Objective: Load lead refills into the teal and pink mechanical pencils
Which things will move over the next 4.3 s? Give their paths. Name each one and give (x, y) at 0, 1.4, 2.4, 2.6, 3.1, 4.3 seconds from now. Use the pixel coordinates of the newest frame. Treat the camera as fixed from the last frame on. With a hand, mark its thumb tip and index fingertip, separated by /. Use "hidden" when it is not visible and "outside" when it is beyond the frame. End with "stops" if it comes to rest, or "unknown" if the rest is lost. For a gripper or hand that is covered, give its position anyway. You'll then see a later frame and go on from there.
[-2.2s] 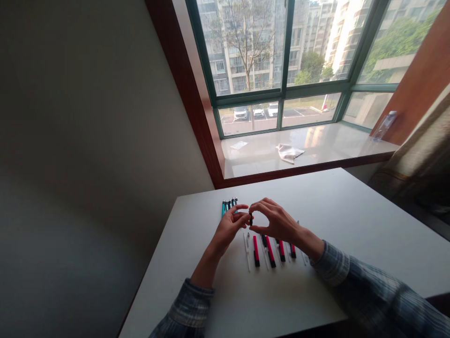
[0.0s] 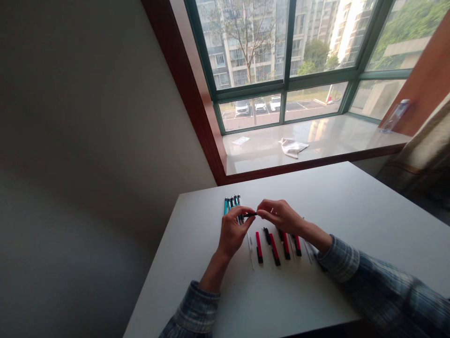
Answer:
pink pencil barrel: (259, 248) (255, 218) (240, 207) (241, 207) (252, 212) (245, 204)
black pencil grip section: (250, 214) (244, 204) (233, 197) (236, 200) (251, 210) (242, 201)
left hand: (257, 217)/(257, 213) (251, 210)/(251, 209) (242, 201)/(241, 199) (244, 204)/(243, 201) (256, 214)/(257, 210) (249, 205)/(247, 201)
right hand: (257, 214)/(258, 217) (257, 236)/(248, 205) (250, 248)/(248, 245) (254, 220)/(253, 220) (263, 204)/(257, 201) (251, 240)/(251, 244)

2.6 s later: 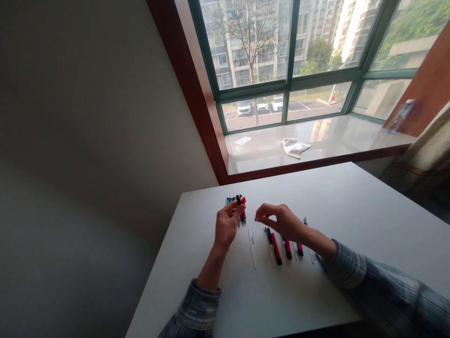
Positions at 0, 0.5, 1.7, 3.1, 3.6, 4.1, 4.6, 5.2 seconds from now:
pink pencil barrel: (243, 207) (255, 213) (249, 204) (245, 210) (238, 205) (239, 208) (239, 205) (247, 221)
black pencil grip section: (238, 200) (254, 211) (245, 201) (241, 201) (234, 198) (235, 199) (234, 197) (246, 209)
thin white refill: (252, 249) (252, 249) (252, 249) (252, 249) (252, 249) (248, 255) (255, 233) (262, 212)
left hand: (246, 205)/(246, 201) (259, 214)/(260, 210) (252, 205)/(250, 202) (248, 206)/(246, 203) (241, 201)/(241, 200) (242, 202)/(241, 201) (242, 201)/(242, 199) (253, 214)/(253, 212)
right hand: (257, 221)/(255, 220) (265, 205)/(259, 202) (254, 241)/(254, 244) (255, 234)/(252, 235) (249, 249)/(245, 252) (255, 233)/(249, 238) (251, 251)/(242, 256) (275, 201)/(264, 205)

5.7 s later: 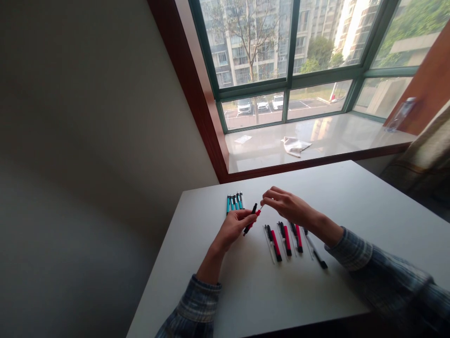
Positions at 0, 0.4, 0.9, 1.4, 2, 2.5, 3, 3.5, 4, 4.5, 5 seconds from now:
pink pencil barrel: (252, 222) (255, 213) (256, 216) (258, 215) (260, 215) (257, 214) (243, 212) (246, 213) (249, 214) stops
black pencil grip section: (254, 209) (250, 207) (256, 209) (259, 209) (261, 210) (279, 189) (274, 195) (272, 199) (264, 207) stops
thin white refill: (262, 207) (252, 196) (266, 198) (269, 198) (270, 202) (268, 202) (258, 203) (260, 206) hidden hidden hidden
left hand: (261, 214)/(262, 218) (257, 211)/(259, 208) (260, 212)/(261, 209) (262, 213)/(262, 210) (265, 214)/(266, 211) (262, 214)/(262, 211) (246, 212)/(249, 209) (250, 213)/(251, 210) (254, 215)/(256, 213) stops
right hand: (273, 203)/(260, 207) (275, 192)/(274, 187) (277, 190)/(277, 181) (277, 192)/(276, 183) (268, 210)/(263, 198) (281, 187)/(276, 183) (276, 197)/(272, 192) (274, 202)/(270, 198) (271, 208)/(266, 203) (269, 209)/(267, 206) (268, 211)/(269, 209)

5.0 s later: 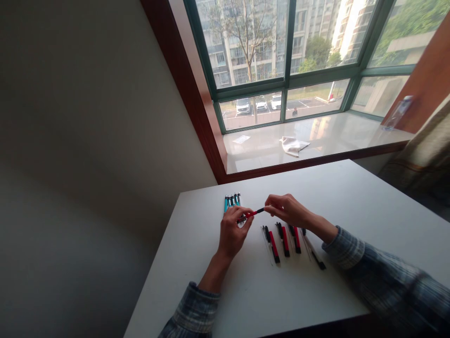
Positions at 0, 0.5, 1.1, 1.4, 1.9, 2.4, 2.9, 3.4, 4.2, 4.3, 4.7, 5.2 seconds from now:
pink pencil barrel: (247, 216) (248, 216) (249, 216) (249, 216) (249, 214) (247, 213) (249, 205) (243, 203) stops
black pencil grip section: (260, 210) (261, 212) (262, 211) (261, 213) (261, 212) (259, 214) (254, 218) (246, 216) stops
left hand: (254, 216)/(254, 214) (254, 217)/(256, 215) (255, 217)/(256, 215) (255, 217)/(256, 216) (253, 215)/(255, 213) (248, 214)/(248, 204) (228, 204)/(233, 200) (226, 204)/(232, 201) (238, 207)/(242, 205) stops
right hand: (265, 211)/(265, 209) (264, 213)/(267, 213) (265, 212)/(267, 214) (265, 213)/(268, 216) (266, 213)/(265, 211) (271, 218)/(262, 214) (253, 224)/(250, 221) (248, 220)/(244, 217) (271, 246)/(257, 224) (270, 245)/(256, 225) stops

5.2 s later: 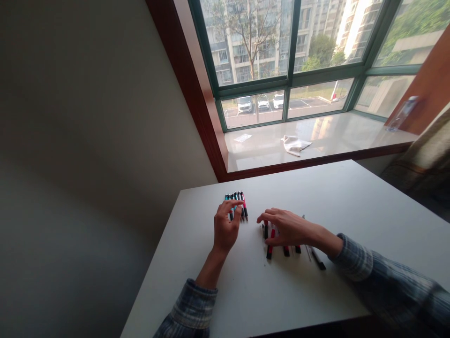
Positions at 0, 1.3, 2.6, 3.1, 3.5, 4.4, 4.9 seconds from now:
black pencil grip section: (266, 231) (248, 208) (254, 217) (255, 218) (255, 219) (247, 208) (244, 205)
left hand: (240, 206)/(245, 205) (253, 213)/(249, 213) (257, 219)/(257, 215) (259, 221)/(260, 217) (260, 221)/(260, 218) (251, 211)/(248, 205) (252, 210)/(246, 204)
right hand: (268, 243)/(258, 225) (271, 245)/(267, 246) (264, 216)/(260, 213) (263, 216)/(263, 217) (263, 219)/(264, 221) (260, 237)/(259, 218) (275, 259)/(263, 228)

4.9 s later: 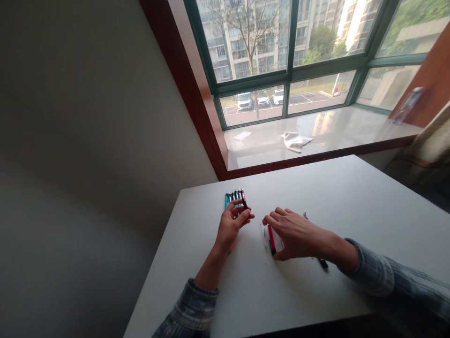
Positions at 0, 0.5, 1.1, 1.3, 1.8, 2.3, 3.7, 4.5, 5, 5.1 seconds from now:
pink pencil barrel: (271, 240) (260, 224) (247, 213) (249, 213) (257, 218) (252, 217) (257, 217) (244, 212) (251, 215) (251, 213)
black pencil grip section: (245, 204) (255, 209) (243, 203) (247, 207) (258, 216) (249, 208) (256, 214) (234, 204) (251, 209) (251, 209)
thin white refill: (264, 242) (264, 242) (264, 242) (264, 242) (264, 242) (264, 242) (275, 196) (227, 196) (260, 198) (261, 198)
small metal spring: (264, 232) (264, 232) (264, 232) (264, 232) (264, 232) (264, 232) (264, 232) (264, 232) (264, 223) (266, 210)
left hand: (252, 210)/(246, 203) (261, 217)/(258, 211) (249, 209)/(247, 204) (253, 211)/(249, 206) (262, 220)/(262, 214) (255, 214)/(253, 207) (262, 220)/(259, 213) (244, 211)/(244, 206) (256, 214)/(254, 209) (257, 214)/(255, 210)
right hand: (276, 258)/(264, 227) (263, 241)/(255, 212) (267, 245)/(265, 244) (267, 231)/(263, 231) (267, 212)/(260, 206) (266, 221)/(262, 219) (272, 199)/(265, 202) (264, 230)/(259, 226) (265, 222)/(264, 224) (269, 211)/(264, 210)

